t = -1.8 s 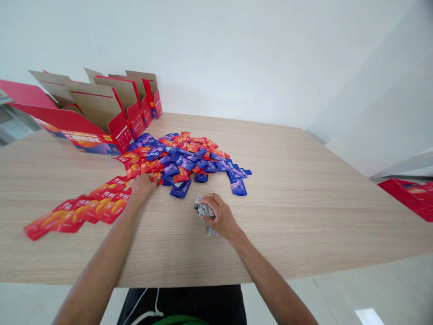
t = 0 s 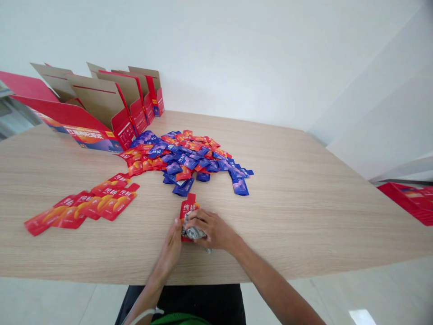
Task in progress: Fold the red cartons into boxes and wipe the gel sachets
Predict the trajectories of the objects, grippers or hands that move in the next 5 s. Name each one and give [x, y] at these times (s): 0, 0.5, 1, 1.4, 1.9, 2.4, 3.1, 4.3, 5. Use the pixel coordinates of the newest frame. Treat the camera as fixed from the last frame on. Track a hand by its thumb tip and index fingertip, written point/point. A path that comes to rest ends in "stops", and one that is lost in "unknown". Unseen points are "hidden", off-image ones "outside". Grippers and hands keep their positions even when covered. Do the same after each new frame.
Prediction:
grey patterned cloth: [194, 232] [200, 221] [204, 217] [197, 222] [194, 235] [208, 218] [196, 230] [188, 235] [199, 215]
red gel sachet: [188, 218] [192, 223] [193, 225] [190, 222] [188, 217] [189, 228] [187, 216] [186, 219] [189, 227]
left hand: [182, 217]/[190, 221] [183, 219]/[195, 223] [188, 220]/[196, 221] [184, 218]/[193, 220] [182, 219]/[191, 218] [190, 227]/[190, 211] [185, 213]/[189, 212] [181, 216]/[188, 215] [185, 218]/[191, 216]
right hand: [191, 236]/[186, 229] [194, 227]/[189, 220] [199, 219]/[194, 212] [194, 228]/[188, 220] [190, 241]/[185, 234] [202, 219]/[199, 212] [188, 238]/[185, 229] [182, 240]/[179, 232] [193, 219]/[191, 213]

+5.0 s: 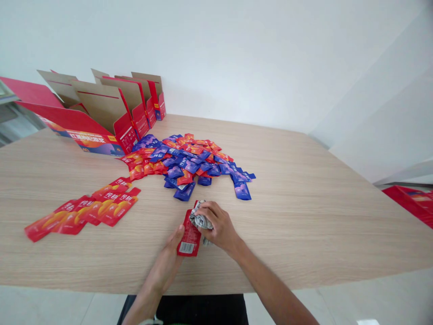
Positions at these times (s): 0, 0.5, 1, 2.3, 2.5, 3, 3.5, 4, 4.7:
grey patterned cloth: [201, 220] [206, 217] [208, 219] [213, 216] [214, 216] [198, 228] [195, 240] [197, 237] [208, 224]
red gel sachet: [190, 234] [191, 234] [141, 208] [132, 215] stops
red gel sachet: [185, 179] [185, 179] [185, 179] [184, 182] [175, 191] [195, 217] [195, 217] [194, 217] [189, 226]
left hand: [186, 223]/[192, 221] [186, 226]/[191, 223] [142, 215]/[145, 201] [178, 188]/[182, 186] [170, 191]/[169, 194] [182, 217]/[194, 213] [185, 218]/[193, 215] [185, 220]/[193, 214] [192, 228]/[189, 212]
right hand: [195, 225]/[192, 218] [201, 219]/[198, 212] [204, 218]/[200, 212] [208, 214]/[205, 208] [208, 216]/[206, 209] [194, 230]/[190, 223] [188, 243]/[187, 234] [191, 241]/[189, 232] [201, 226]/[197, 219]

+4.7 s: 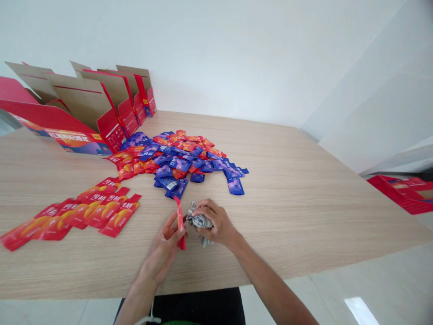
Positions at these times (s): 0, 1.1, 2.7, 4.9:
grey patterned cloth: [200, 221] [190, 240] [203, 221] [192, 231]
red gel sachet: [181, 225] [183, 222] [84, 198] [90, 195]
left hand: [184, 226]/[182, 210] [180, 220]/[184, 213] [101, 193]/[79, 195] [170, 227]/[175, 214]
right hand: [194, 224]/[190, 217] [183, 244]/[181, 235] [198, 226]/[193, 218] [186, 234]/[180, 228]

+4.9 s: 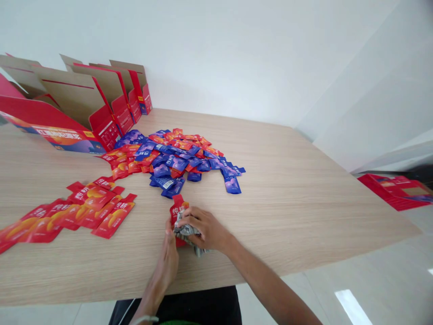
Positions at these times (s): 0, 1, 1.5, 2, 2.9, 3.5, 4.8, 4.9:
grey patterned cloth: [188, 231] [192, 221] [194, 224] [203, 221] [190, 230] [197, 220] [202, 216] [202, 216]
red gel sachet: [179, 220] [184, 227] [179, 223] [183, 227] [182, 216] [187, 229] [73, 202] [64, 205]
left hand: [166, 227]/[171, 214] [171, 228]/[179, 215] [171, 223]/[180, 211] [187, 234]/[189, 221] [173, 223]/[180, 215] [190, 235]/[191, 220] [84, 215]/[92, 199] [116, 207]/[126, 195]
right hand: [182, 234]/[176, 227] [187, 222]/[180, 216] [189, 220]/[183, 216] [206, 202]/[201, 202] [184, 232]/[180, 224] [191, 220]/[187, 215] [197, 212]/[194, 208] [197, 212]/[194, 208]

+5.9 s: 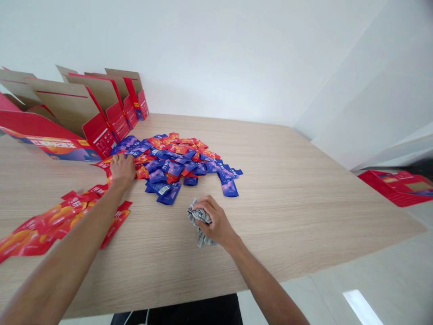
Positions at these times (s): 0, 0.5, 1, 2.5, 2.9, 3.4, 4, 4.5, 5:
grey patterned cloth: [200, 218] [200, 218] [200, 219] [190, 230] [187, 238] [191, 227] [189, 228] [184, 246] [203, 222]
red gel sachet: hidden [122, 169] [151, 177] [183, 241] [179, 236] [184, 240] [181, 236] [176, 230] [175, 226]
left hand: [137, 162]/[136, 160] [141, 166]/[138, 164] [150, 178]/[154, 177] [175, 233]/[182, 231] [171, 228]/[178, 224] [177, 229]/[181, 225] [175, 227]/[180, 224] [168, 227]/[175, 223] [174, 225]/[174, 218]
right hand: [197, 217]/[191, 212] [195, 218]/[190, 212] [195, 218]/[191, 213] [182, 234]/[179, 227] [179, 245]/[176, 236] [183, 230]/[180, 224] [182, 234]/[178, 226] [178, 255]/[173, 247] [197, 220]/[194, 215]

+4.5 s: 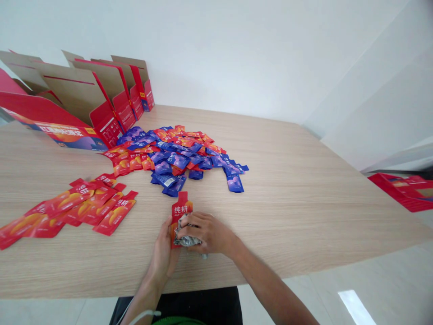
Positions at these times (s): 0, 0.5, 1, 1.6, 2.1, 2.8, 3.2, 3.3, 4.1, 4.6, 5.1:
grey patterned cloth: [188, 237] [209, 215] [195, 230] [198, 218] [192, 226] [190, 228] [191, 236] [188, 242] [191, 243] [193, 233] [193, 229]
red gel sachet: [181, 221] [180, 217] [182, 223] [188, 233] [185, 230] [184, 228] [180, 226] [177, 224] [173, 223] [112, 200] [108, 201]
left hand: [172, 218]/[180, 214] [179, 216]/[178, 210] [176, 213]/[186, 210] [185, 218]/[191, 216] [179, 214]/[189, 216] [179, 214]/[189, 213] [177, 212]/[183, 215] [173, 212]/[180, 214] [180, 220]/[178, 212] [118, 203]/[123, 192] [116, 203]/[126, 192]
right hand: [181, 246]/[178, 237] [203, 212]/[200, 207] [186, 239]/[184, 231] [191, 221]/[187, 216] [183, 231]/[181, 223] [182, 235]/[180, 226] [182, 244]/[179, 235] [181, 251]/[178, 242] [183, 251]/[179, 242] [184, 244]/[182, 232] [186, 239]/[184, 228]

